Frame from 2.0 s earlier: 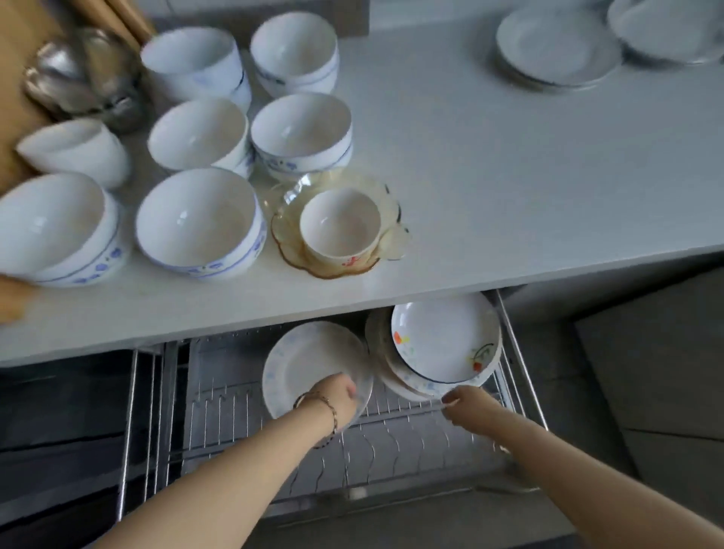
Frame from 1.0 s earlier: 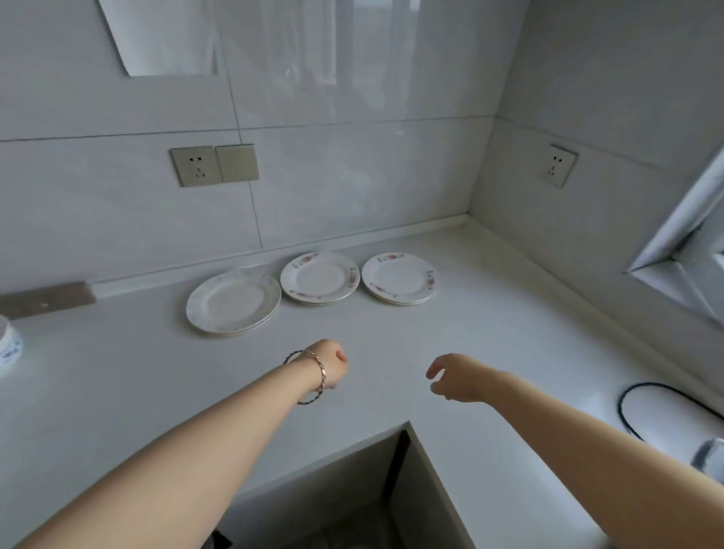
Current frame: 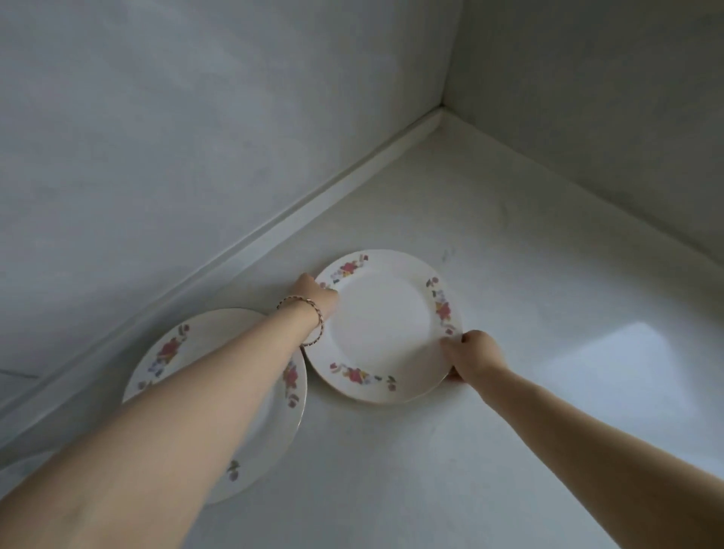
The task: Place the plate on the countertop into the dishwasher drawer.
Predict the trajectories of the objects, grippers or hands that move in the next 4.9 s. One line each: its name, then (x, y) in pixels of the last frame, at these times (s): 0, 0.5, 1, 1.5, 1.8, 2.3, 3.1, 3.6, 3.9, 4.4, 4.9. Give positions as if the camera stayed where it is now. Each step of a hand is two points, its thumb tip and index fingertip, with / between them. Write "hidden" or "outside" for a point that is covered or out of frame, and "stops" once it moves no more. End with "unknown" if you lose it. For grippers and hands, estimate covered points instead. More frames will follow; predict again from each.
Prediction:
stack of red-flowered plates: (382, 325) (473, 423) outside hidden hidden hidden outside outside outside outside outside
left hand: (329, 294)/(316, 291) (363, 413)/(370, 398) outside unknown
right hand: (446, 342)/(441, 357) (573, 408)/(587, 443) outside unknown

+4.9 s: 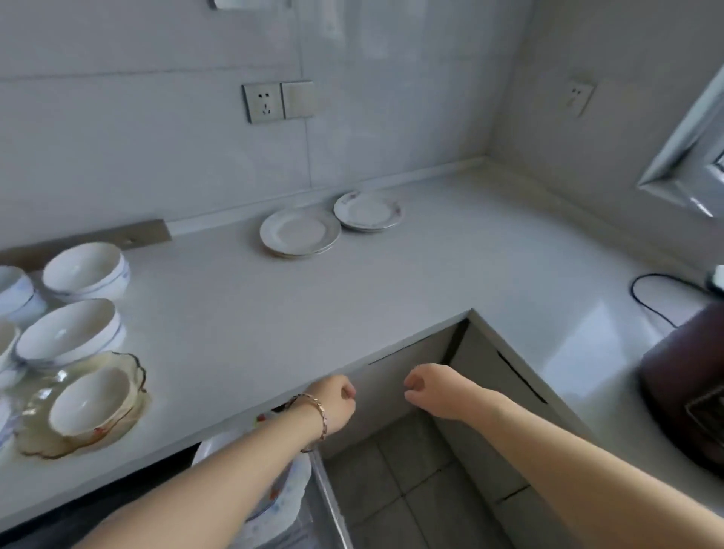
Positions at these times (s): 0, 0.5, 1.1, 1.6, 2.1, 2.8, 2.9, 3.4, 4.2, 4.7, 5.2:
stack of red-flowered plates: (369, 211) (369, 211) (369, 211) (371, 214) (409, 225) (372, 387) (343, 436) outside outside outside outside
left hand: (348, 395)/(356, 393) (413, 282)/(414, 286) (350, 197)/(346, 204) (350, 205)/(344, 208) (377, 232)/(374, 224) (330, 440)/(317, 426) (293, 510)/(290, 491) outside outside outside outside
right hand: (405, 390)/(405, 380) (498, 272)/(488, 272) (411, 205)/(410, 211) (395, 216)/(398, 218) (436, 217)/(441, 217) (397, 341)/(400, 347) (369, 380)/(377, 389) outside/(238, 547) outside/(196, 548) outside/(200, 537) outside/(213, 545)

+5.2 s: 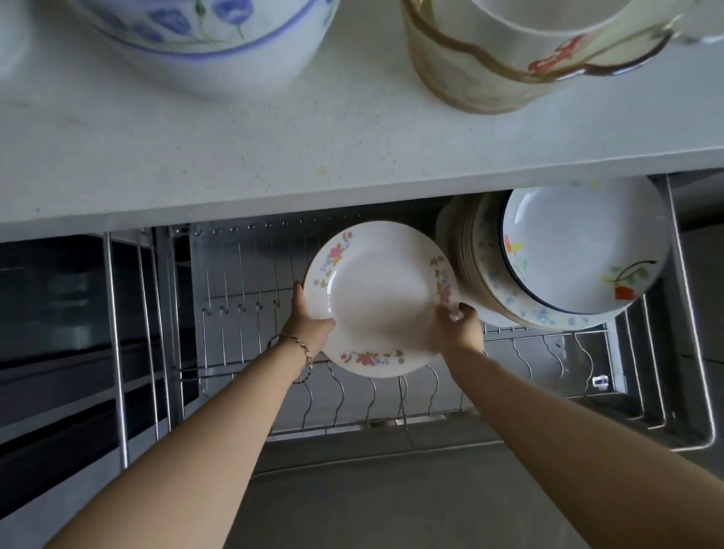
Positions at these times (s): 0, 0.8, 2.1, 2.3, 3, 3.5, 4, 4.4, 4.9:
stack of red-flowered plates: (380, 298) (383, 276) stops
stack of blue-patterned plates: outside outside outside outside outside outside outside (455, 411) (379, 316)
left hand: (330, 322)/(305, 282) outside outside outside outside outside outside (388, 535)/(363, 492) (322, 359)/(300, 335)
right hand: (442, 305)/(454, 305) outside outside outside outside outside outside (576, 424)/(542, 367) (444, 336)/(449, 307)

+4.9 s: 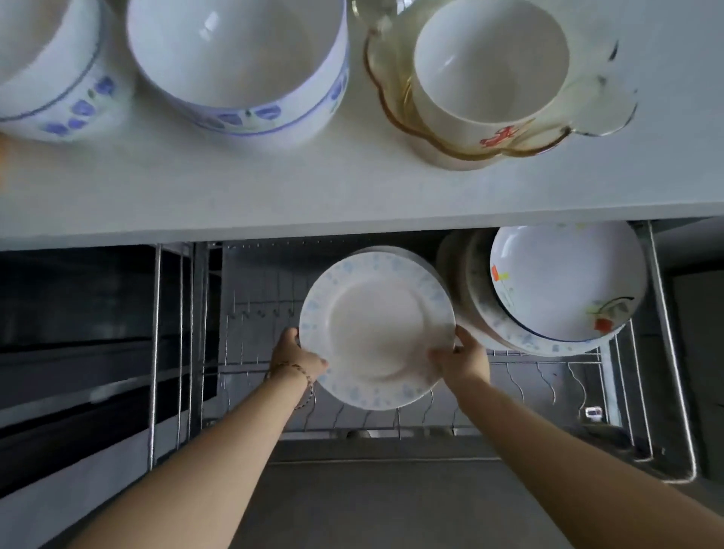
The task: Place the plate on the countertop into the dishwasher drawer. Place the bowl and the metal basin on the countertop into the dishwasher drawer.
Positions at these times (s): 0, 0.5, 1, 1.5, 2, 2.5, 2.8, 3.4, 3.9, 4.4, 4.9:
stack of blue-patterned plates: (378, 329) (385, 315) (387, 313) stops
amber glass bowl with small white bowl inside: (489, 74) (489, 74) (489, 74) (489, 74) (520, 109) (348, 384) (285, 357) (257, 276) (251, 279) (264, 280) (264, 280)
stack of large blue-flowered bowls: (238, 57) (238, 57) (238, 57) (238, 57) (238, 57) (238, 57) (238, 57) (238, 57) (238, 57) (238, 57) (285, 92)
left hand: (324, 363)/(308, 341) (330, 333)/(318, 305) (344, 319)/(327, 302) (353, 270)/(368, 258) (440, 188)/(427, 103) (317, 474)/(302, 413) (146, 363)/(134, 329) (143, 362)/(160, 324) (142, 360)/(156, 327) (142, 234)/(160, 209) (216, 141)/(191, 78)
right hand: (434, 352)/(442, 326) (433, 346)/(457, 333) (432, 343)/(430, 350) (475, 279)/(464, 284) (555, 189)/(591, 129) (404, 438)/(398, 361) (314, 396)/(330, 351) (275, 294)/(301, 280) (278, 291)/(309, 254) (275, 265)/(260, 270) (336, 141)/(339, 93)

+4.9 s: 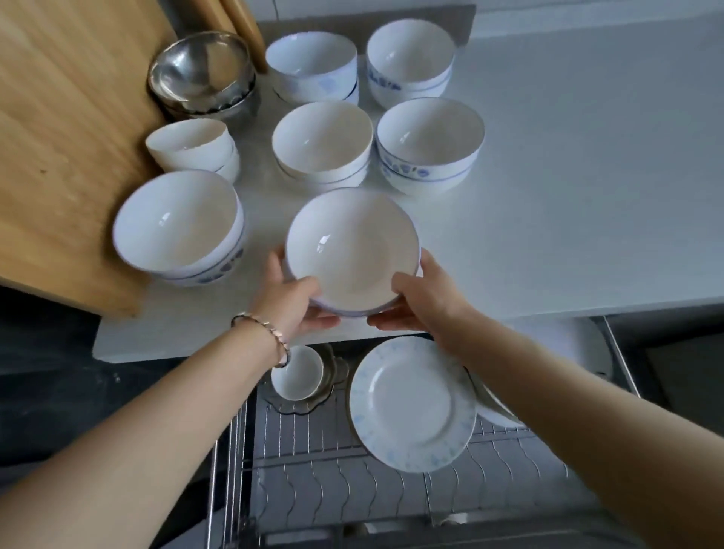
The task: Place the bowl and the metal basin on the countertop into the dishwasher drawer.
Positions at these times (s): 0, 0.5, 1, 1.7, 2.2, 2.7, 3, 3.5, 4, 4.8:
stack of large blue-flowered bowls: (353, 251) (596, 516) (587, 492) (587, 478) (592, 481) (563, 451) stops
stack of large blue-flowered bowls: (180, 226) (180, 226) (180, 226) (180, 226) (180, 226) (180, 226) (180, 226) (195, 228) (365, 381) (632, 489)
left hand: (317, 286)/(302, 250) (538, 508)/(556, 439) (536, 494)/(519, 465) (506, 473)/(501, 462) (491, 478)/(488, 466) (475, 413)/(479, 402) (339, 280)/(363, 268) (159, 317)/(175, 302) (309, 398)/(318, 358) (572, 492)/(566, 474)
right hand: (395, 286)/(391, 255) (637, 490)/(608, 444) (640, 479)/(604, 449) (622, 474)/(617, 439) (617, 443)/(598, 436) (582, 438)/(559, 424) (434, 272)/(424, 273) (233, 245)/(234, 231) (423, 400)/(404, 347) (675, 472)/(632, 430)

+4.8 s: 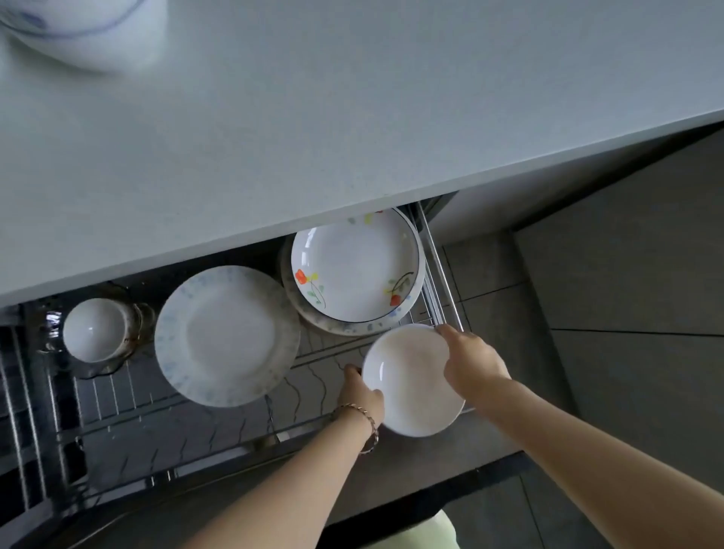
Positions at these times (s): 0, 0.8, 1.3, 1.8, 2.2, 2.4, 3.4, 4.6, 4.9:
stack of small blue-rimmed bowls: (90, 32) (90, 32) (90, 32) outside (122, 170) (204, 323) (321, 399) (258, 411) (258, 411)
left hand: (369, 392)/(365, 377) (384, 393)/(371, 365) (105, 199)/(79, 159) outside (45, 157)/(66, 141) (142, 347)/(145, 276) (291, 414)/(291, 390) (204, 361)/(224, 352) outside
right hand: (458, 354)/(434, 321) (462, 350)/(445, 334) (256, 235)/(245, 228) (102, 26)/(128, 22) (219, 225)/(194, 190) (274, 366)/(254, 308) (355, 361)/(351, 354) (278, 354)/(284, 353) outside/(9, 165)

